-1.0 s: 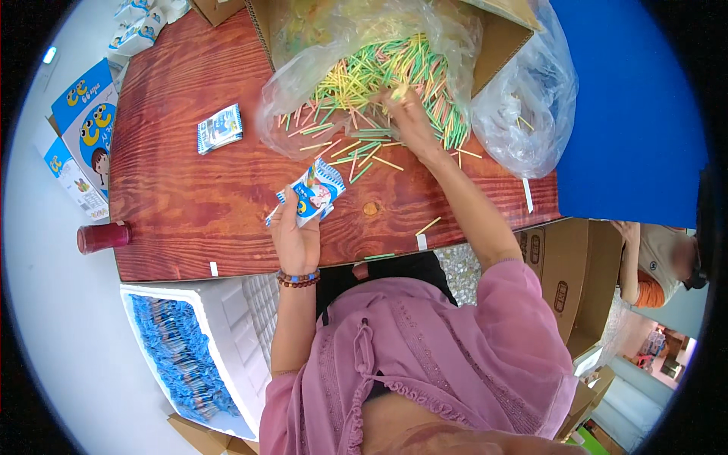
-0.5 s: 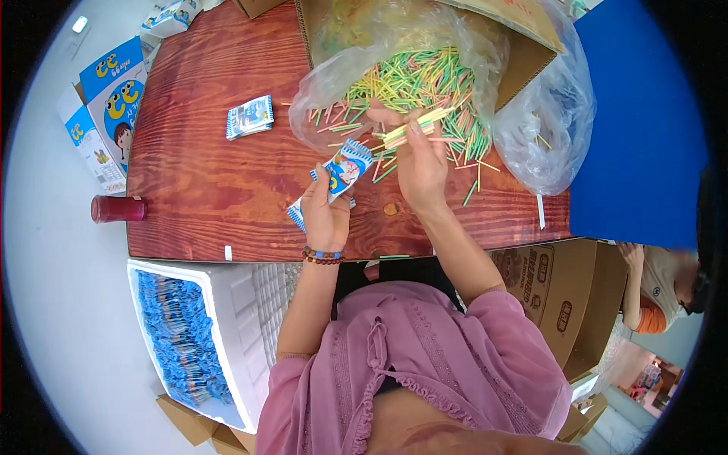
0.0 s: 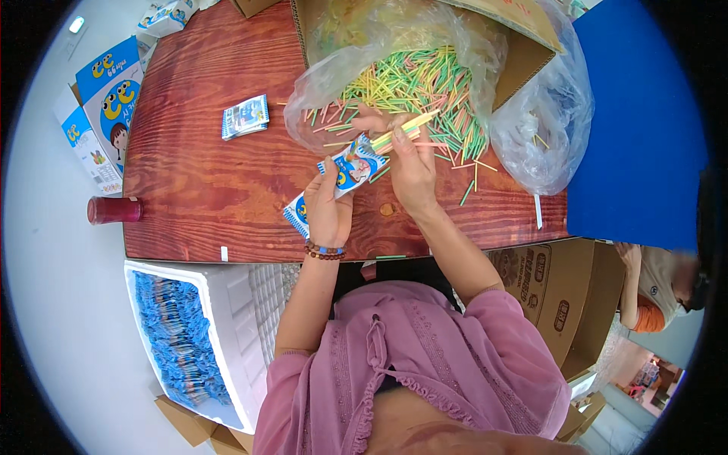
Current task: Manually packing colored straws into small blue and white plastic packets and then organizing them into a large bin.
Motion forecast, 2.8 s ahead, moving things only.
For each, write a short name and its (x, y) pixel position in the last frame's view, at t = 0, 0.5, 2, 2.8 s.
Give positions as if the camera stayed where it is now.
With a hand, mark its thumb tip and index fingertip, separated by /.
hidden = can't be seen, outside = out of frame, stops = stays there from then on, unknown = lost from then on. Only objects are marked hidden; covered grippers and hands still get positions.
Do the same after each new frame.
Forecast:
blue and white plastic packet: (354, 166) (354, 159) (373, 143) (258, 140)
left hand: (324, 162)/(345, 157) (329, 155)/(347, 147) (312, 149)/(313, 127) (258, 142)/(257, 141)
right hand: (399, 132)/(390, 122) (389, 136)/(378, 132) (383, 119)/(378, 118) (355, 165)/(350, 167)

